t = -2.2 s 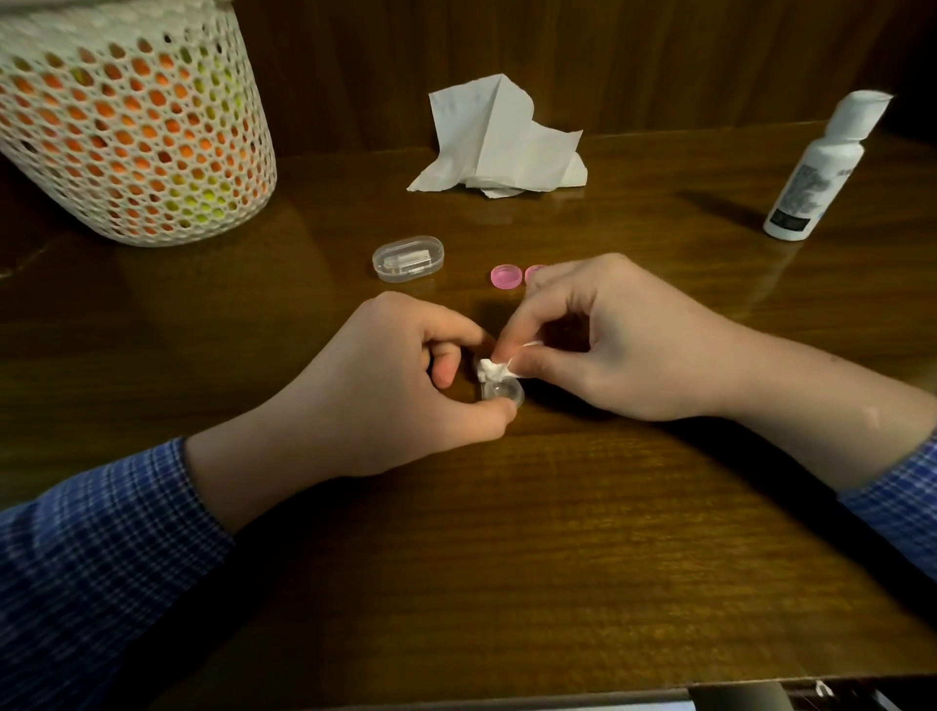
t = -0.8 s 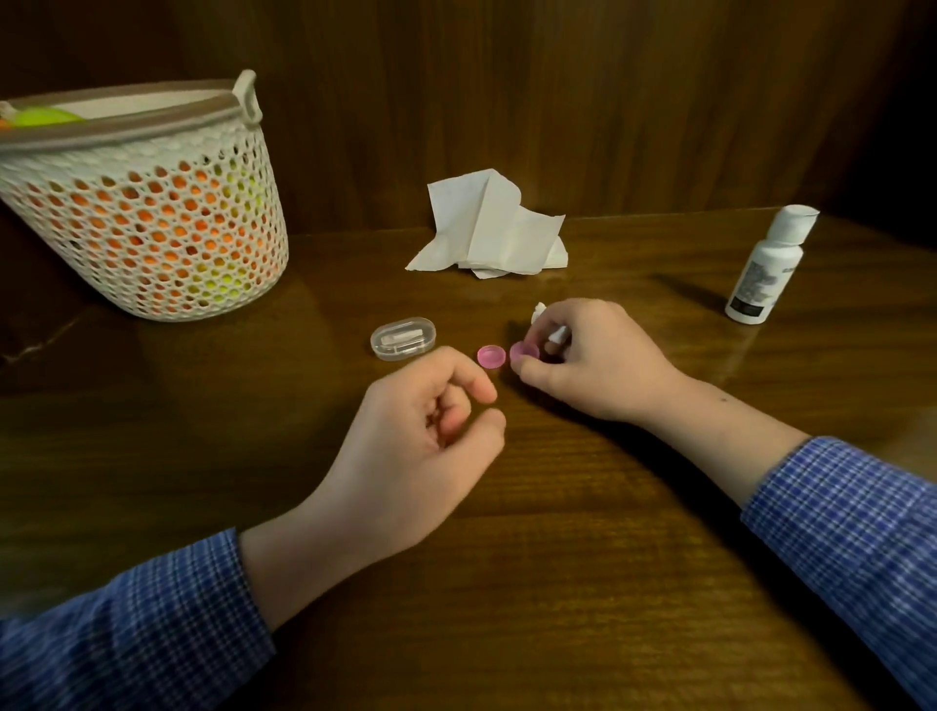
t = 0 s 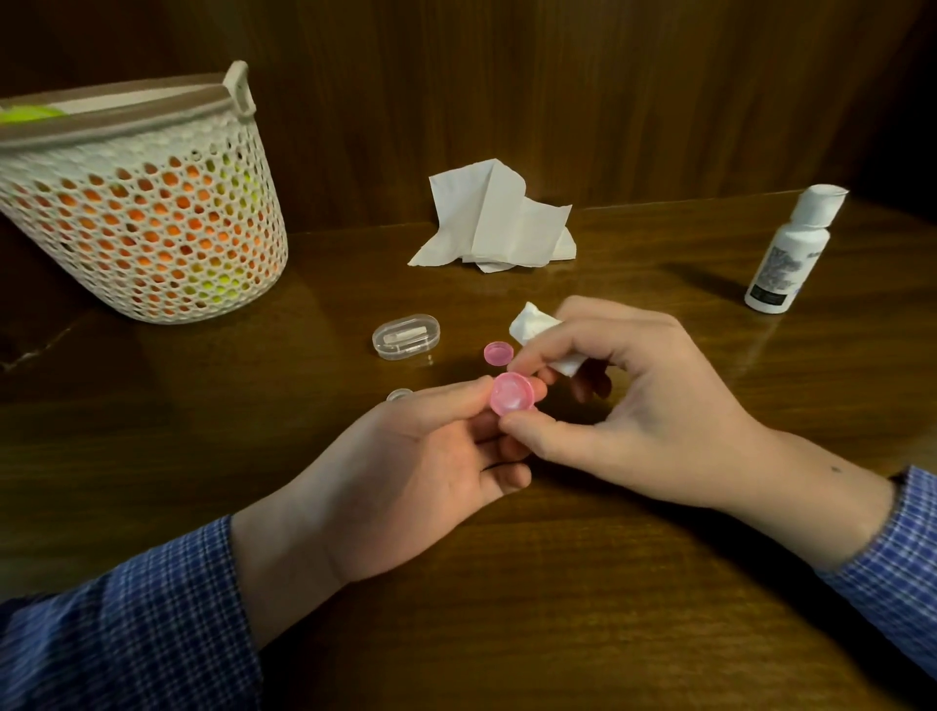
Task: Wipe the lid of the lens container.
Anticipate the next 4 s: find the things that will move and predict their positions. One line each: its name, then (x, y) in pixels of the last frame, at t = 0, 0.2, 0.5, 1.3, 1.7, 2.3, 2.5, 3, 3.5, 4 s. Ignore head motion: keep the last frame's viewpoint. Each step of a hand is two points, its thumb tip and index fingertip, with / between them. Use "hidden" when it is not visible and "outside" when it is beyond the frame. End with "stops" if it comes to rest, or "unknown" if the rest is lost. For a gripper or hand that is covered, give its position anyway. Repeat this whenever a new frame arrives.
small folded white tissue piece: (540, 333) (550, 294) (539, 359) (539, 390) (537, 400) (538, 379) (534, 390) (531, 372) (535, 348) (537, 359)
pink lens case lid: (511, 394) (500, 392) (506, 394) (504, 418) (505, 386) (501, 401) (502, 413) (501, 388) stops
left hand: (511, 388)/(554, 401) (510, 386)/(552, 384) (502, 382)/(550, 389) (517, 391)/(537, 411) (503, 419)/(515, 369) (496, 380)/(532, 408) (499, 396)/(535, 410) (489, 402)/(514, 373) stops
right hand: (502, 406)/(508, 380) (573, 315)/(551, 337) (534, 365)/(521, 368) (506, 407)/(526, 395) (494, 389)/(543, 401) (512, 391)/(509, 380) (513, 402)/(514, 390) (496, 388)/(514, 397) (524, 382)/(513, 354) (516, 387)/(520, 361)

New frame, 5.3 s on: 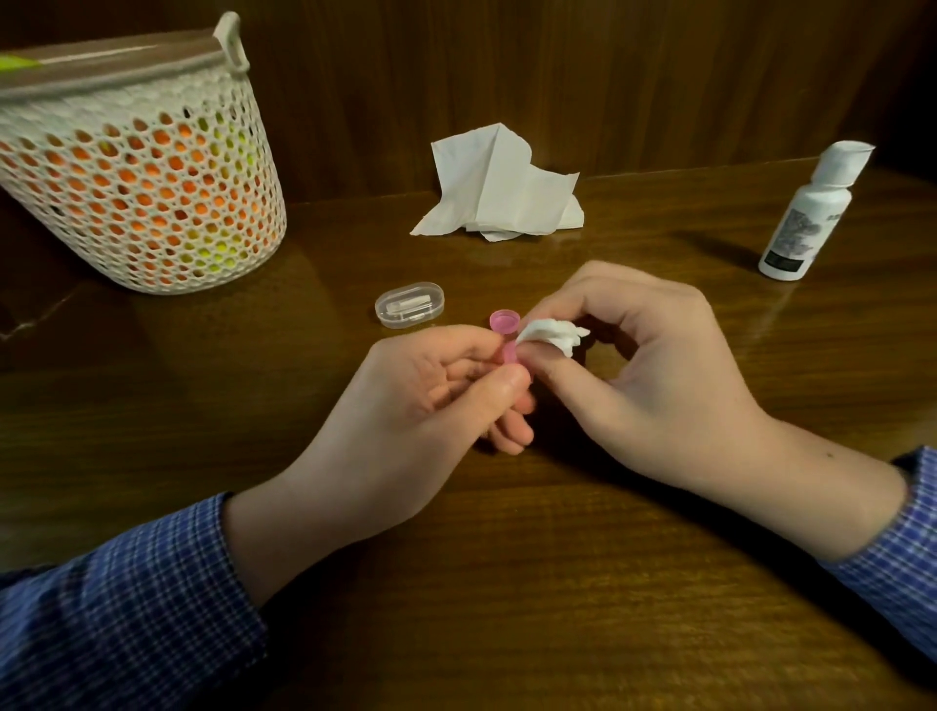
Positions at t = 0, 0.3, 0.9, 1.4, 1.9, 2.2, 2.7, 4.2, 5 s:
small folded white tissue piece: (552, 336) (558, 327) (554, 325) (543, 320) (543, 338) (586, 274) (618, 256) (575, 288) (576, 290)
pink lens case lid: (509, 355) (522, 366) (512, 350) (520, 359) (512, 362) (520, 358) (578, 352) hidden hidden
pink lens case lid: (505, 321) (505, 321) (505, 321) (505, 321) (505, 321) (505, 321) hidden (525, 322) (538, 317)
left hand: (512, 373)/(535, 370) (512, 359)/(535, 370) (520, 383)/(521, 337) (505, 352)/(543, 355) (514, 377)/(546, 381) (524, 388)/(530, 355) (596, 348)/(586, 327) (536, 345)/(539, 303) (542, 350)/(544, 280)
right hand: (518, 350)/(514, 338) (521, 347)/(514, 358) (509, 341)/(514, 368) (535, 348)/(522, 345) (519, 373)/(547, 372) (547, 292)/(559, 297) (590, 260)/(604, 263) (551, 314)/(551, 312) (546, 310)/(545, 325)

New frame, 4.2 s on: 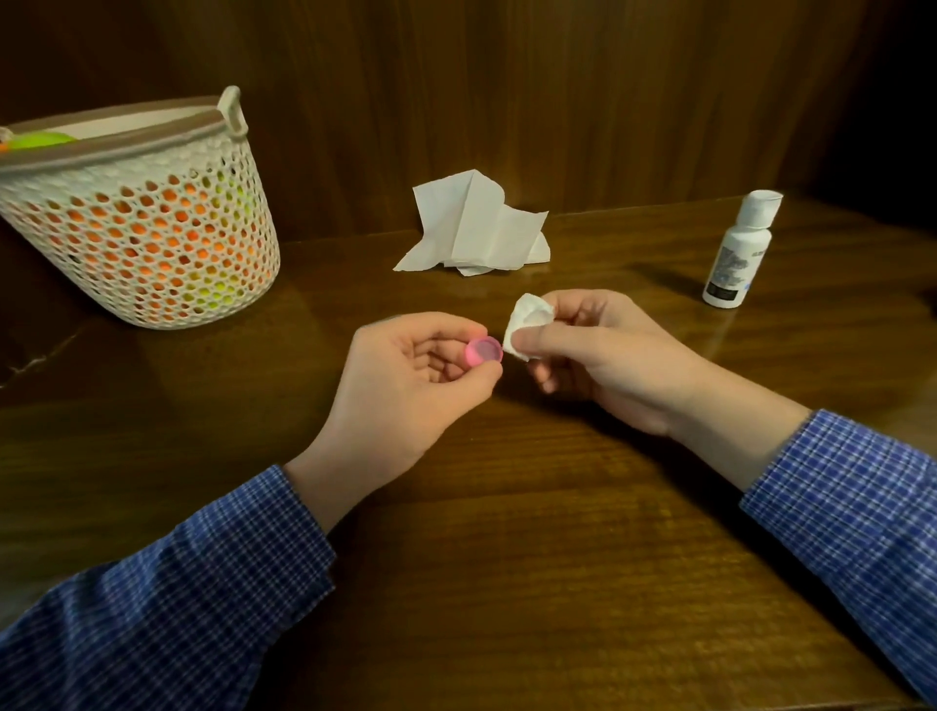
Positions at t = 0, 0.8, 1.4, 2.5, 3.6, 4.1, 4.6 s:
pink lens case lid: (483, 352) (492, 347) (499, 360) (494, 334) (500, 341) (487, 330) (507, 353)
left hand: (494, 371)/(495, 335) (499, 375)/(499, 315) (484, 362)/(523, 363) (493, 352)/(511, 321) (503, 363)/(512, 321) (478, 330)/(514, 333) (499, 351)/(532, 352)
right hand: (507, 344)/(507, 342) (502, 341)/(502, 353) (500, 341)/(495, 327) (500, 320)/(501, 324) (497, 325)/(504, 348) (513, 320)/(505, 314) (501, 351)/(514, 355)

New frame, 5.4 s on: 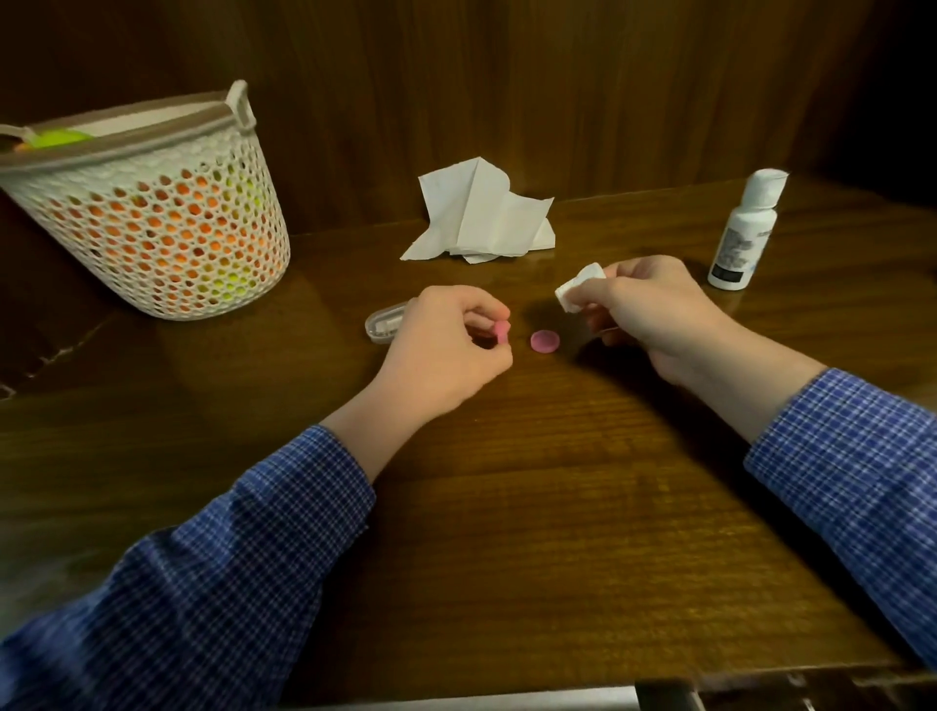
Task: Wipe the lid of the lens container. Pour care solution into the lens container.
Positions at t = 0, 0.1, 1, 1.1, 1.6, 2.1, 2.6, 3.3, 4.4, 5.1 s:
clear twin-well contact lens case: hidden hidden (405, 390) (405, 390) (409, 400) (547, 417) (536, 408) (513, 437) stops
small folded white tissue piece: (580, 286) (581, 287) (522, 271) (508, 278) stops
white care solution bottle: (745, 235) (745, 235) (745, 235) (745, 235) (745, 235) (745, 235) (720, 235) (517, 357) (555, 299) (551, 327)
left hand: (507, 343)/(513, 310) (506, 347)/(515, 316) (491, 327)/(474, 291) (434, 305)/(435, 281) (413, 405)/(426, 323) (553, 428)/(549, 323) (541, 429)/(530, 324) (438, 303)/(486, 307) (468, 315)/(509, 314) (482, 311)/(500, 328)
right hand: (561, 291)/(574, 287) (566, 296)/(577, 286) (517, 272)/(540, 265) (507, 267)/(533, 257) (596, 295)/(593, 286) (733, 264)/(801, 232) (694, 248)/(724, 220) (496, 385)/(482, 340) (550, 296)/(530, 309) (551, 314)/(507, 336)

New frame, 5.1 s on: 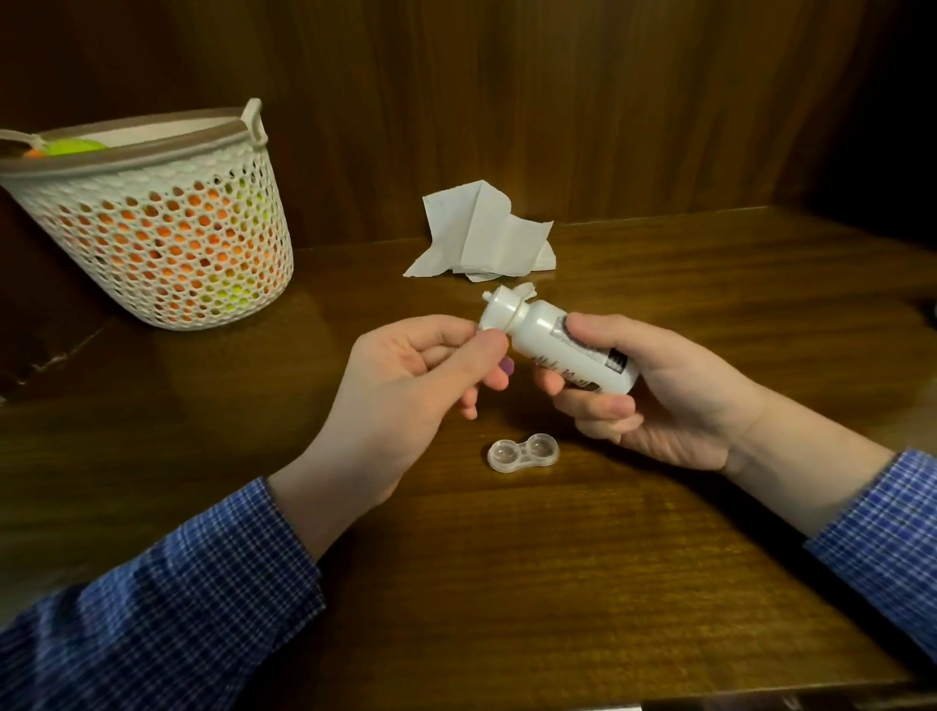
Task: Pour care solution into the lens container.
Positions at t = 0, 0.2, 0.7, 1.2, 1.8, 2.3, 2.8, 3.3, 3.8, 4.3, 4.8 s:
white care solution bottle: (564, 344) (568, 339) (608, 344) (601, 357) (576, 365) stops
left hand: (499, 327)/(513, 345) (505, 331)/(516, 338) (526, 461)/(526, 418) (525, 475)/(529, 456) (526, 478)/(535, 458) (520, 476)/(534, 452) stops
right hand: (564, 332)/(518, 352) (584, 345)/(526, 318) (622, 301)/(569, 337) (591, 309)/(582, 344) (549, 343)/(533, 364) (554, 347)/(536, 373) (554, 348)/(545, 375) (559, 345)/(544, 373) (558, 346)/(538, 370) (559, 343)/(543, 374) (562, 345)/(543, 376)

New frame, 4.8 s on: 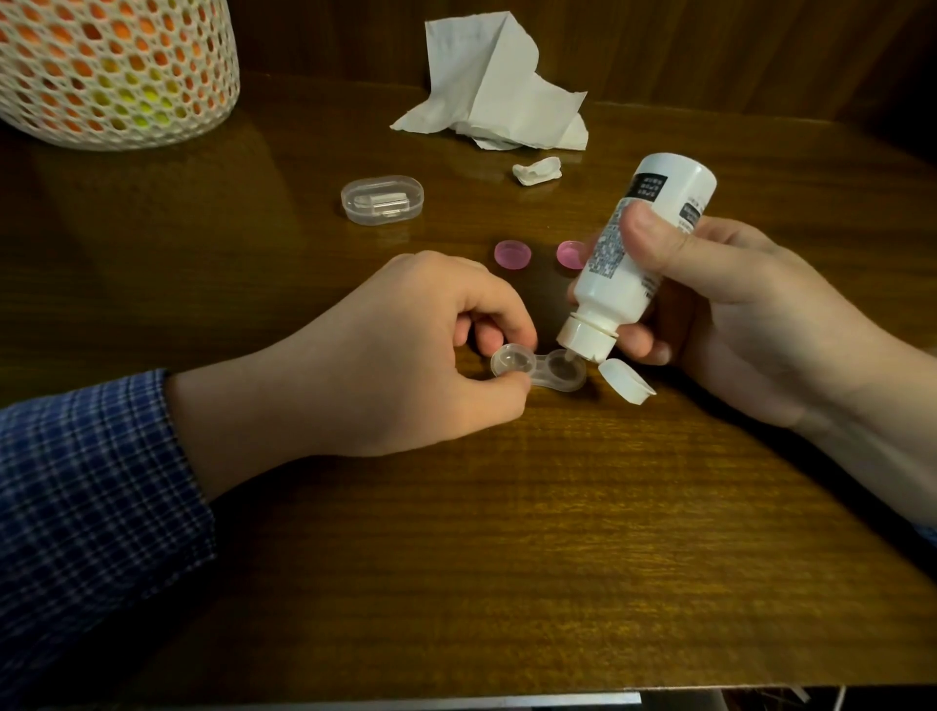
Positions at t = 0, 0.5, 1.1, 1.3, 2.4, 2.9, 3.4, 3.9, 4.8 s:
right hand: (627, 220)/(582, 267) (625, 222)/(570, 268) (639, 181)/(581, 255) (617, 211)/(576, 252) (628, 207)/(599, 252) (629, 206)/(593, 252) (631, 204)/(580, 251) (631, 204)/(583, 254) (643, 181)/(600, 244)

